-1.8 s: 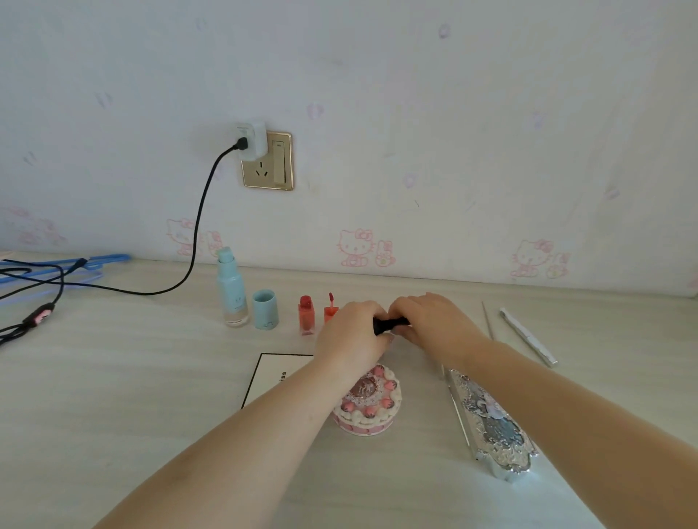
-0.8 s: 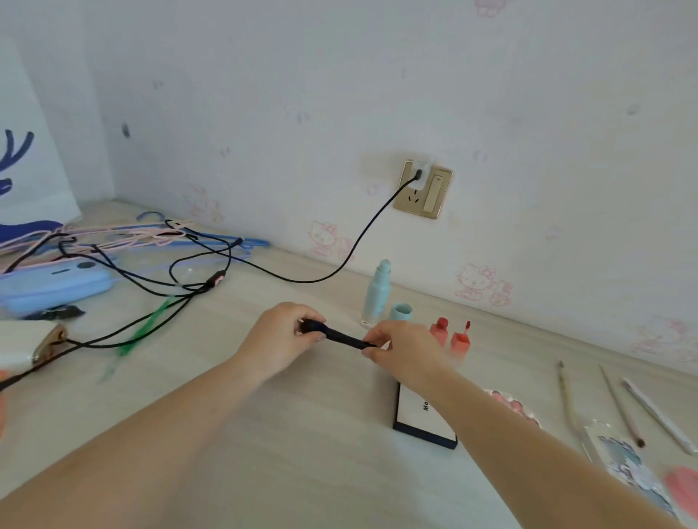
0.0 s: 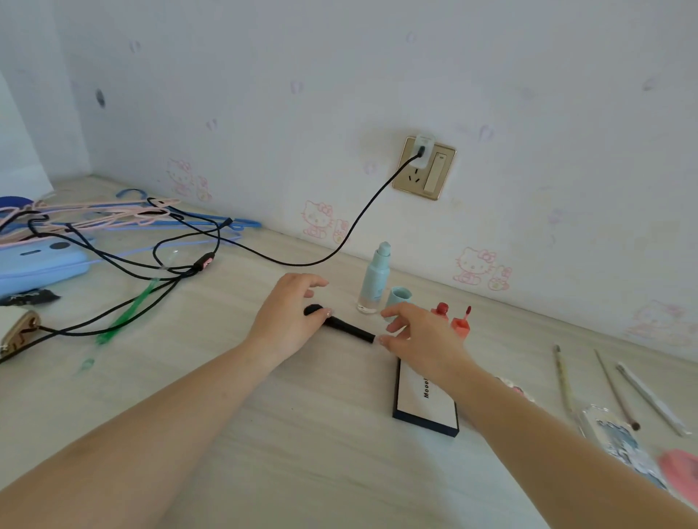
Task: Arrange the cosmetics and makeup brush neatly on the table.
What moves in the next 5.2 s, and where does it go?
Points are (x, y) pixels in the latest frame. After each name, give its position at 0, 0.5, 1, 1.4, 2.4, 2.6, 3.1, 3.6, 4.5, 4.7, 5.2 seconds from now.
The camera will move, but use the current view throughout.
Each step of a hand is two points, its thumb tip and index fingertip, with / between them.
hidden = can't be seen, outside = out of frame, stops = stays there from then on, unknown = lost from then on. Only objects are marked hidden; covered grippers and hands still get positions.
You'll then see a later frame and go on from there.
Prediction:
yellow spoolie brush: (564, 382) (564, 382) (564, 382) (561, 381) (597, 333) (604, 366) (509, 380) (372, 364) (329, 341) (328, 342) (329, 347)
left hand: (330, 311)/(327, 283) (513, 354)/(518, 337) (562, 368)/(574, 370) (558, 353)/(559, 358) (565, 322)/(550, 315) (558, 354)/(546, 351) (468, 368)/(458, 369) (357, 359)/(356, 360) (308, 335)/(316, 328) (308, 336)/(315, 325) (347, 335)/(360, 311)
right hand: (377, 335)/(379, 314) (601, 336)/(601, 322) (580, 374)/(574, 368) (562, 370)/(554, 368) (593, 348)/(584, 350) (600, 372)/(569, 352) (505, 376)/(501, 384) (395, 366)/(391, 363) (360, 352)/(352, 343) (361, 352)/(353, 340) (398, 348)/(396, 325)

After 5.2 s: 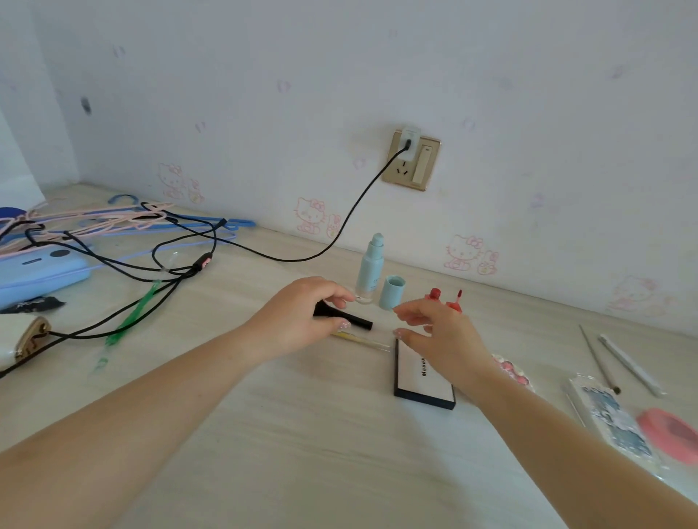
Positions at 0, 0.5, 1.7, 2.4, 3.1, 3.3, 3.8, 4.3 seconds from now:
thin pale pink eyeshadow brush: (600, 360) hidden (615, 366) (599, 276) (318, 348) stops
left hand: (346, 323)/(357, 299) (511, 341)/(521, 327) (604, 357)/(598, 357) (568, 258)/(577, 259) (298, 344)/(300, 340) (293, 337)/(295, 338) (293, 338)/(296, 329) (473, 337)/(473, 326)
right hand: (395, 332)/(391, 311) (567, 359)/(574, 339) (605, 365)/(606, 368) (560, 294)/(573, 290) (354, 354)/(348, 351) (353, 355)/(344, 349) (349, 349)/(343, 343) (483, 344)/(476, 336)

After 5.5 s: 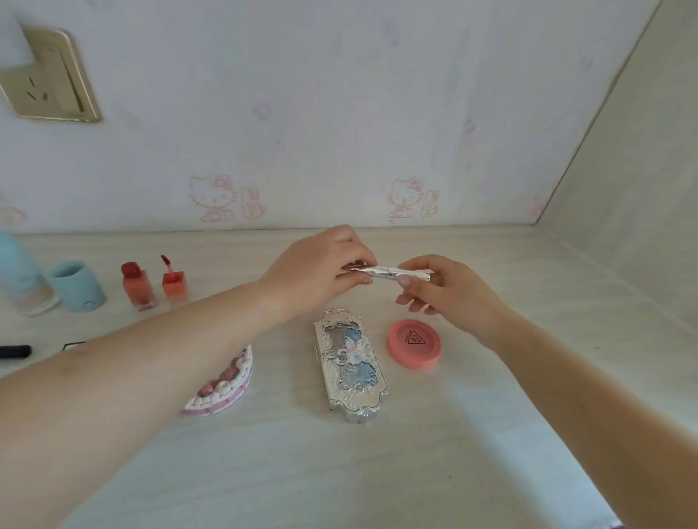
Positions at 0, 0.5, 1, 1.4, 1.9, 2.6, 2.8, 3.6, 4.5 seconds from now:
white and silver eyeliner pen: (384, 272) (205, 320) outside outside outside outside outside outside outside
white and silver pen cap: (414, 275) (267, 322) outside outside outside outside outside hidden hidden
black and white rectangular compact: (73, 346) (73, 346) (73, 346) (73, 346) (73, 346) (73, 346) (73, 346) (48, 400) outside
left hand: (372, 277)/(376, 266) (196, 328)/(216, 303) outside outside outside outside outside outside/(30, 362) outside
right hand: (394, 275)/(397, 275) (258, 323)/(265, 323) outside outside outside outside outside (12, 442)/(61, 330) outside

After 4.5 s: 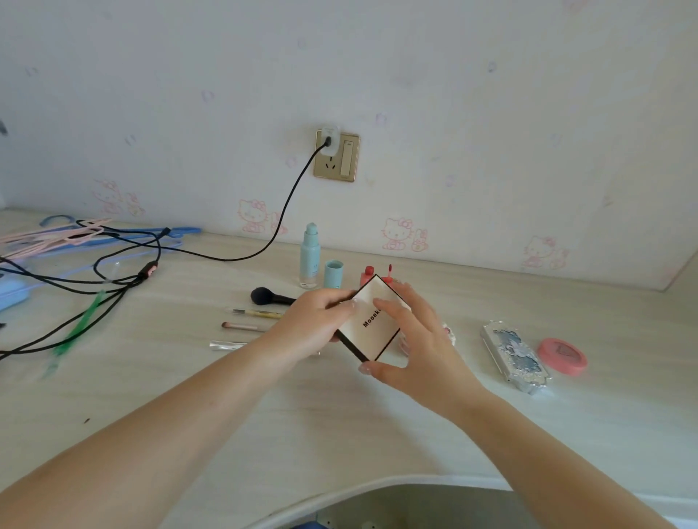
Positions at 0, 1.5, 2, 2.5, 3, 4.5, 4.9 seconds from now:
black and white rectangular compact: (372, 319) (477, 257) (472, 261) (456, 286) (454, 293) stops
round pink cake-shaped compact: (448, 336) (448, 336) (448, 336) (448, 336) (448, 336) (428, 336) (462, 295)
left hand: (359, 300)/(380, 296) (474, 251)/(505, 263) (436, 251)/(461, 262) (432, 281)/(425, 280) (436, 291)/(424, 291) (420, 358)/(404, 301) (444, 280)/(475, 292)
right hand: (358, 364)/(369, 298) (488, 259)/(476, 279) (505, 247)/(490, 264) (493, 285)/(477, 281) (484, 288)/(471, 284) (420, 357)/(415, 307) (451, 304)/(454, 273)

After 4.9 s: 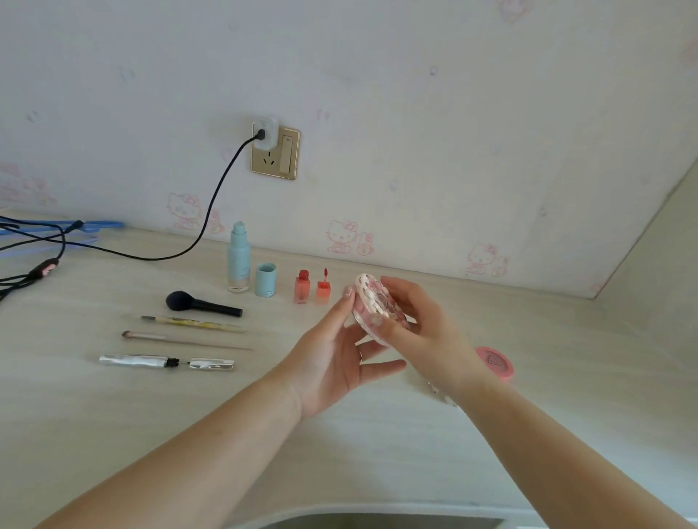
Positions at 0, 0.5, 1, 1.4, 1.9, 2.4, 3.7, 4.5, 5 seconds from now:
round pink cake-shaped compact: (378, 305) (430, 322) (478, 318) (504, 302) (483, 302) (477, 306) stops
ornate silver eyeshadow palette: (440, 393) (440, 393) (440, 393) (440, 393) (440, 393) (440, 393) (438, 356) (406, 361) (376, 360)
left hand: (363, 289)/(399, 301) (411, 299)/(441, 306) (416, 305)/(453, 319) (452, 305)/(470, 294) (441, 292)/(452, 290) (453, 293)/(449, 294) (431, 359)/(436, 340) (379, 322)/(389, 319) (366, 328)/(390, 331)
right hand: (367, 316)/(374, 281) (411, 311)/(409, 300) (533, 279)/(500, 299) (557, 282)/(525, 293) (522, 285)/(502, 294) (514, 292)/(502, 296) (430, 366)/(446, 326) (404, 388)/(409, 326) (368, 342)/(371, 345)

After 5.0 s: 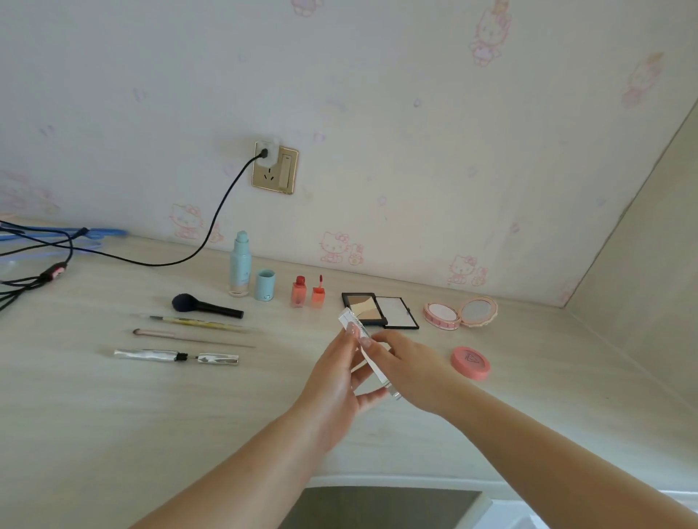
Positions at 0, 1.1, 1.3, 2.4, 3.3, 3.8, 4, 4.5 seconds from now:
ornate silver eyeshadow palette: (369, 351) (362, 352) (355, 352) stops
round pink blush compact: (471, 362) (471, 362) (471, 362) (473, 363) (475, 358) (462, 364) (460, 366) (456, 370)
left hand: (360, 323)/(380, 326) (314, 341)/(301, 315) (311, 339)/(301, 316) (466, 344)/(464, 333) (460, 344)/(494, 357) (436, 345)/(483, 354) (434, 348)/(482, 358) (429, 344)/(481, 364)
right hand: (362, 335)/(364, 340) (384, 325)/(368, 345) (378, 321)/(365, 342) (479, 362)/(483, 344) (460, 366)/(480, 328) (450, 372)/(466, 314) (450, 374)/(465, 316) (458, 397)/(456, 328)

